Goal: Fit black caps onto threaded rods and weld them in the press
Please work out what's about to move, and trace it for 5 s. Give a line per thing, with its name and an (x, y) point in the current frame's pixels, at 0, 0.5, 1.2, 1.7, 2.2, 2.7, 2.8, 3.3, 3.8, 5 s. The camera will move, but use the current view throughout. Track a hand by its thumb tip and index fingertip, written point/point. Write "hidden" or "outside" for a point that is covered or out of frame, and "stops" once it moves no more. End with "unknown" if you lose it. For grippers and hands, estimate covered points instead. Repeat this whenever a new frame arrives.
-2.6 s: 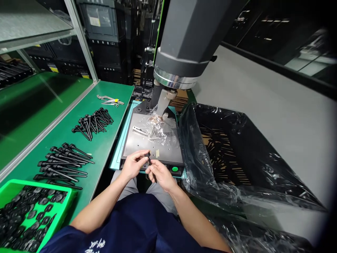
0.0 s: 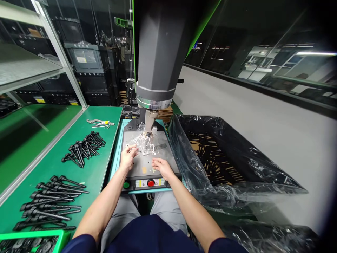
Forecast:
black round cap: (149, 134) (149, 134) (149, 134) (149, 134) (149, 134) (149, 134) (148, 135) (153, 139) (150, 161) hidden
left hand: (138, 148)/(136, 147) (123, 182)/(116, 173) (126, 183)/(119, 173) (125, 180)/(118, 172) (145, 165)/(138, 150) (144, 158)/(140, 145) (144, 157)/(140, 144) (143, 155)/(139, 143) (144, 165)/(136, 152) (97, 150)/(97, 151)
right hand: (153, 160)/(152, 159) (173, 179)/(180, 169) (174, 182)/(180, 170) (175, 180)/(180, 171) (152, 167)/(149, 163) (150, 143)/(152, 134) (148, 138)/(149, 132) (152, 140)/(152, 135) (150, 166)/(149, 160) (138, 182)/(137, 178)

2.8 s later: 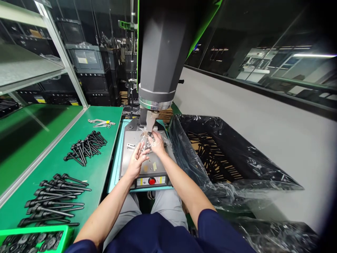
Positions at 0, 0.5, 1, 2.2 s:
black round cap: (150, 134) (154, 138) (152, 159) hidden
left hand: (146, 155)/(142, 142) (145, 153)/(141, 142) (146, 163)/(138, 151) (99, 149)/(99, 150)
right hand: (150, 137)/(150, 131) (154, 139)/(153, 134) (151, 164)/(151, 158) (140, 179)/(139, 176)

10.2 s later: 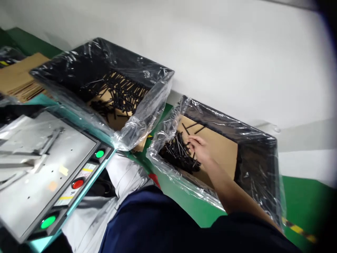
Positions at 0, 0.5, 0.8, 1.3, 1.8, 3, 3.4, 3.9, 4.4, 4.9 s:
black round cap: hidden outside outside (13, 247) (13, 229) outside outside outside outside outside
black threaded rod: hidden (111, 193) (71, 224) (49, 219) (46, 212) (9, 177) (0, 172) outside outside (7, 169)
clear plastic film: (34, 144) (34, 144) (34, 144) (34, 144) (34, 144) (11, 157) (2, 153) (0, 152) outside (8, 146)
right hand: (188, 138)/(188, 138) (98, 210)/(95, 205) (64, 242)/(67, 243) (34, 237)/(30, 235) (21, 235)/(51, 224) outside outside outside outside outside

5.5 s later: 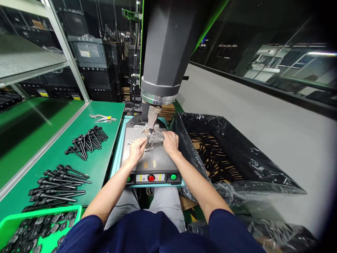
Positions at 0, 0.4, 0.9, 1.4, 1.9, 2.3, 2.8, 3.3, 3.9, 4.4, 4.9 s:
left hand: (146, 142)/(149, 139) (145, 144)/(147, 140) (142, 146)/(144, 138) (134, 151)/(135, 144) (125, 179)/(119, 173) (126, 177)/(120, 173) (124, 170)/(120, 165) (141, 143)/(139, 141) (147, 136)/(144, 137) (146, 132)/(144, 134) (144, 134)/(142, 136)
right hand: (166, 138)/(161, 132) (167, 141)/(162, 133) (162, 141)/(159, 132) (164, 149)/(167, 135) (178, 178)/(183, 171) (175, 175)/(181, 170) (176, 177)/(181, 170) (177, 171)/(178, 166) (163, 137)/(166, 130) (152, 134)/(151, 129) (153, 143)/(152, 139)

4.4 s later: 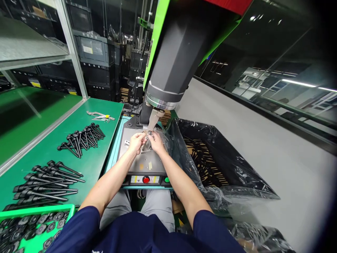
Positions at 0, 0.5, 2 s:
clear plastic film: (154, 138) (152, 139) (147, 143)
left hand: (146, 134)/(144, 136) (144, 135)/(141, 138) (70, 180)/(69, 181)
right hand: (150, 136)/(150, 131) (152, 145)/(151, 141) (130, 165)/(130, 161)

